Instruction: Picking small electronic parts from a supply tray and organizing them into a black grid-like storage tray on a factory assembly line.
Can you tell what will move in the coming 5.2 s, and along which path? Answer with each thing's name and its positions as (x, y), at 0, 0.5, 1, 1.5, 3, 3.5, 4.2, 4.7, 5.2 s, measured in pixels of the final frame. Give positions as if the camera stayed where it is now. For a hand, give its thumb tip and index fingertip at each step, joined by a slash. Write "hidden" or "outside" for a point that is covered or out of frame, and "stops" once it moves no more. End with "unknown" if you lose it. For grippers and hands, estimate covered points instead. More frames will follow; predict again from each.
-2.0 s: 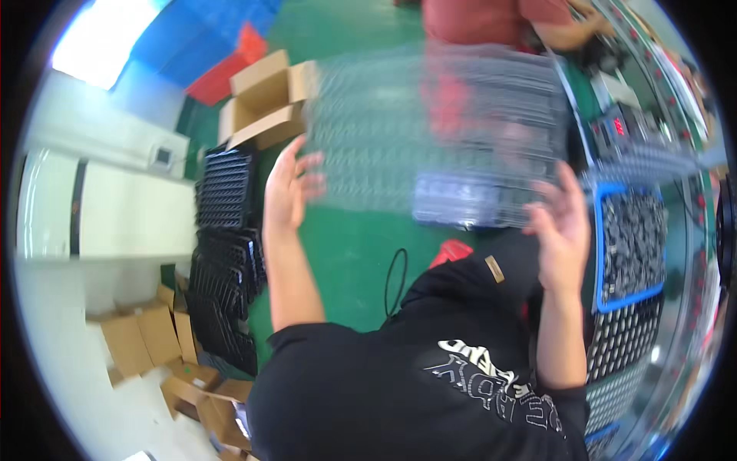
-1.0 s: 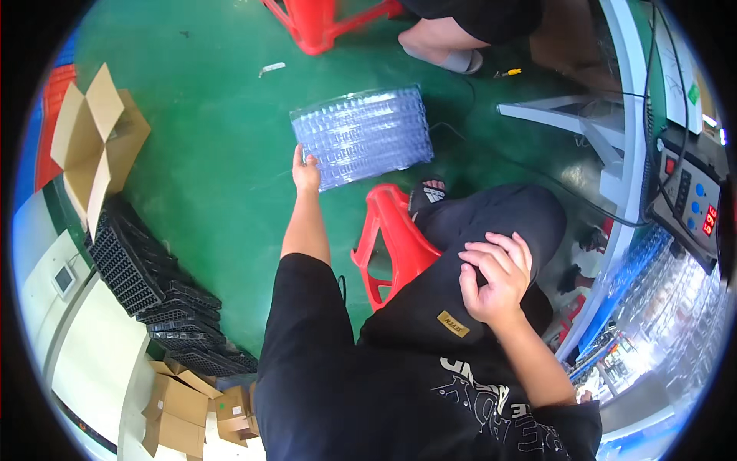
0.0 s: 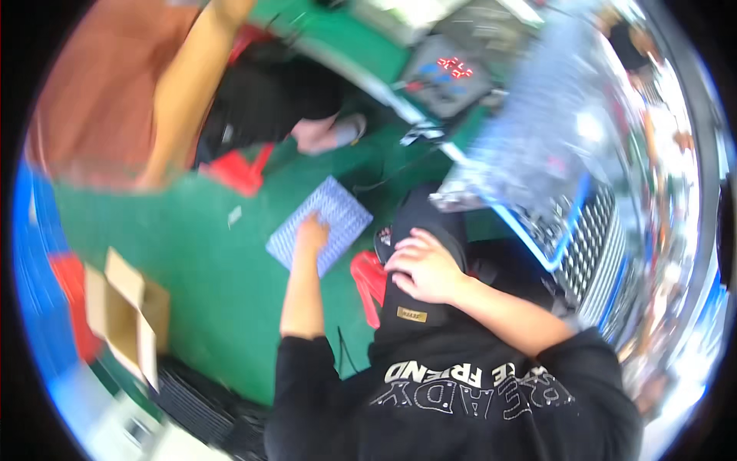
gray round pronged housing: hidden hidden hidden hidden (620, 235) (619, 250) (598, 216) (587, 201) (587, 201)
left hand: (326, 224)/(316, 211) (341, 253)/(332, 227) (519, 299)/(526, 282) (579, 169)/(584, 152) (621, 231)/(608, 221) (624, 251)/(607, 239) (572, 198)/(588, 183) (560, 186)/(571, 175) (555, 178)/(565, 177)
right hand: (397, 280)/(392, 269) (490, 330)/(483, 306) (587, 295)/(591, 283) (581, 283)/(589, 281) (613, 255)/(626, 243) (602, 264)/(618, 251) (595, 222)/(599, 221) (601, 269)/(607, 259) (576, 311)/(580, 309)

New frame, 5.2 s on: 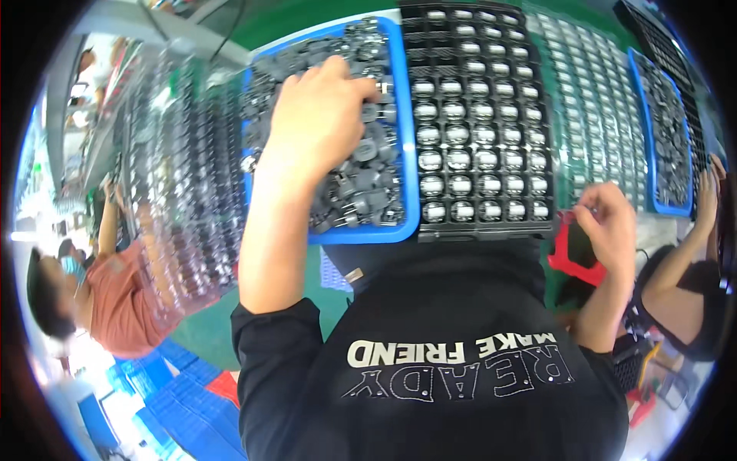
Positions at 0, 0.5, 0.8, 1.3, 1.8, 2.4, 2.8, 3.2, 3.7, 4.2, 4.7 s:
gray round pronged housing: hidden (326, 109) (391, 185) (409, 211) (420, 162) (433, 60) (438, 64) stops
small silver cylinder: hidden (581, 191) (474, 187) (418, 206) hidden hidden hidden hidden hidden hidden hidden
gray round pronged housing: hidden hidden hidden hidden hidden hidden hidden (331, 125) (331, 136) (424, 151) (432, 186)
small silver cylinder: hidden hidden hidden hidden hidden hidden hidden hidden (581, 186) (545, 161) (451, 178)
left hand: (351, 118)/(365, 97) (316, 119)/(316, 81) (377, 199)/(378, 150) (399, 235)/(400, 171) (405, 239)/(362, 187) outside (322, 132)/(339, 104) (328, 134)/(337, 106) (330, 144)/(324, 104) (413, 168)/(420, 119) (402, 191)/(434, 160)
right hand: (583, 211)/(586, 204) (581, 191)/(579, 185) (480, 197)/(474, 173) (417, 251)/(425, 196) (444, 168)/(457, 155) (450, 58)/(438, 50) (556, 115)/(566, 102) (576, 198)/(588, 191) (582, 200)/(579, 193) (555, 165)/(548, 152) (447, 198)/(448, 173)

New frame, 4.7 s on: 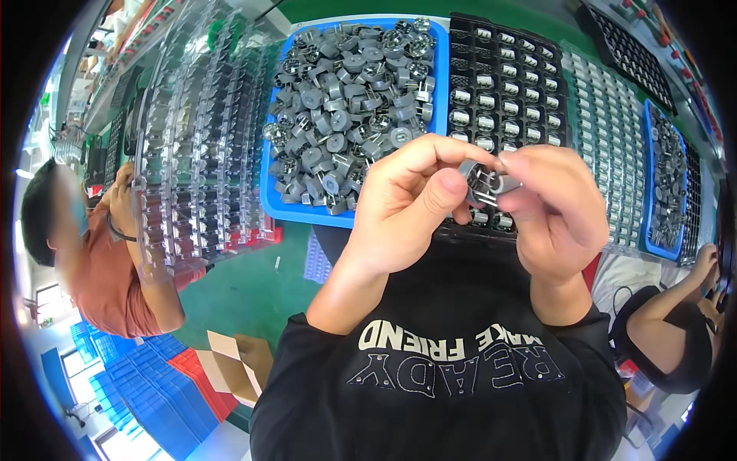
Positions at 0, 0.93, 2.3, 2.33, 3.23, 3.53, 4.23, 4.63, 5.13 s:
gray round pronged housing: (478, 182) (466, 194) (463, 76) stops
small silver cylinder: (502, 176) (474, 190) hidden hidden hidden hidden hidden hidden hidden
gray round pronged housing: hidden hidden hidden hidden (473, 154) (470, 151) (483, 158) (485, 163) (487, 167)
small silver cylinder: hidden hidden hidden hidden hidden (592, 244) hidden hidden (559, 205)
left hand: (461, 177)/(485, 159) (457, 194)/(471, 174) (342, 74)/(363, 61) (350, 80)/(368, 62) (454, 167)/(468, 134) (446, 165)/(460, 131) (472, 161)/(470, 135) (473, 170)/(471, 139) (470, 177)/(471, 142)
right hand: (495, 193)/(501, 171) (455, 222)/(474, 189) (583, 235)/(598, 227) (585, 235)/(599, 229) (599, 241)/(598, 238) (594, 246)/(598, 237) (587, 173)/(587, 163) (547, 240)/(550, 221) (550, 211)/(553, 195)

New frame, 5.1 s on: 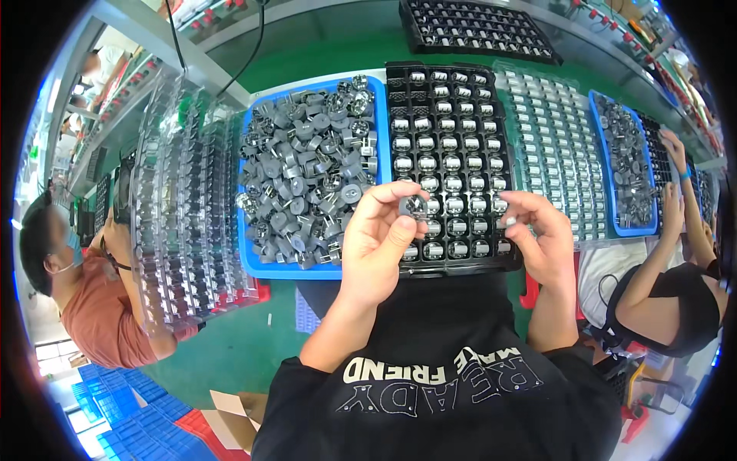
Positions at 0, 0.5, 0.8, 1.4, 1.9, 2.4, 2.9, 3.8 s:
gray round pronged housing: (415, 207) (416, 214) (414, 214) (418, 223) (412, 228) (404, 198) (410, 161) (419, 108)
small silver cylinder: (509, 220) (449, 203) (449, 211) (431, 218) (426, 222) hidden hidden hidden
left hand: (410, 217)/(410, 185) (406, 220)/(417, 188) (406, 218)/(414, 189) (415, 235)/(418, 193) (415, 238)/(414, 200) (408, 218)/(388, 180) (358, 89)/(348, 68) (366, 170)/(371, 160)
right hand: (502, 228)/(501, 212) (446, 214)/(455, 200) (453, 219)/(451, 202) (423, 258)/(434, 209) (419, 252)/(426, 209) (429, 180)/(430, 176) (438, 109)/(438, 100) (540, 177)/(546, 175)

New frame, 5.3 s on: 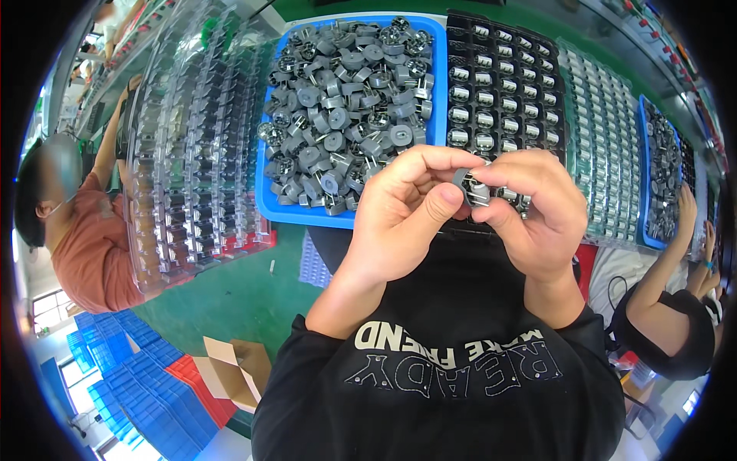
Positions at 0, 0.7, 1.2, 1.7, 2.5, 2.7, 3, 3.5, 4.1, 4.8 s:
gray round pronged housing: (470, 187) (451, 95) (456, 73) (459, 56) (459, 56) (459, 56) (459, 56) (459, 56) (459, 56) hidden
gray round pronged housing: hidden hidden hidden (318, 167) (475, 184) (475, 190) (474, 194) (456, 196) stops
small silver cylinder: hidden hidden hidden hidden (533, 189) (487, 186) (484, 189) (467, 192) (457, 192) (458, 189)
left hand: (460, 187)/(470, 159) (415, 174)/(392, 129) (344, 189)/(334, 163) (322, 181)/(305, 149) (465, 196)/(466, 148) (471, 213)/(461, 151) (470, 217)/(460, 151) (453, 216)/(447, 165) (446, 215)/(436, 161) (449, 214)/(441, 169)
right hand: (467, 212)/(482, 173) (475, 99)/(481, 97) (488, 58)/(485, 45) (579, 179)/(588, 177) (535, 195)/(540, 173) (483, 209)/(501, 181) (471, 219)/(491, 183) (460, 210)/(474, 181) (456, 213)/(466, 186) (459, 214)/(474, 196)

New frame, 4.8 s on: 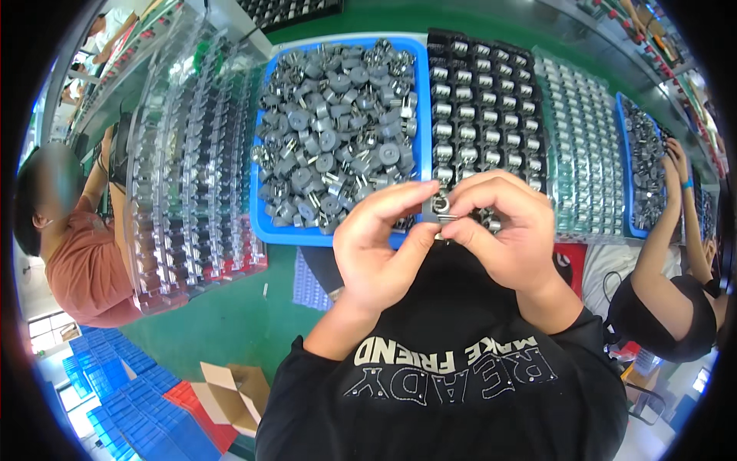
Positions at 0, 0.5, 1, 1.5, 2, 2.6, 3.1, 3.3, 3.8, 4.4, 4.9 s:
gray round pronged housing: hidden hidden (390, 160) (359, 152) (377, 159) (417, 166) (456, 192) (451, 195) (434, 183) hidden hidden
small silver cylinder: hidden hidden hidden hidden (565, 206) (563, 184) (467, 186) (462, 189) (441, 177) hidden hidden
left hand: (435, 228)/(424, 186) (360, 153)/(352, 118) (384, 172)/(385, 150) (360, 159)/(358, 141) (368, 167)/(364, 139) (395, 176)/(394, 130) (453, 215)/(443, 153) (448, 216)/(438, 156) (429, 198)/(418, 151) (333, 146)/(326, 128) (314, 152)/(309, 128)
right hand: (444, 227)/(457, 209) (464, 55)/(465, 52) (529, 152)/(533, 126) (565, 222)/(577, 216) (559, 209)/(569, 203) (565, 190)/(565, 176) (463, 213)/(479, 179) (456, 218)/(470, 180) (455, 187)/(466, 177) (448, 60)/(444, 52) (583, 197)/(593, 191)

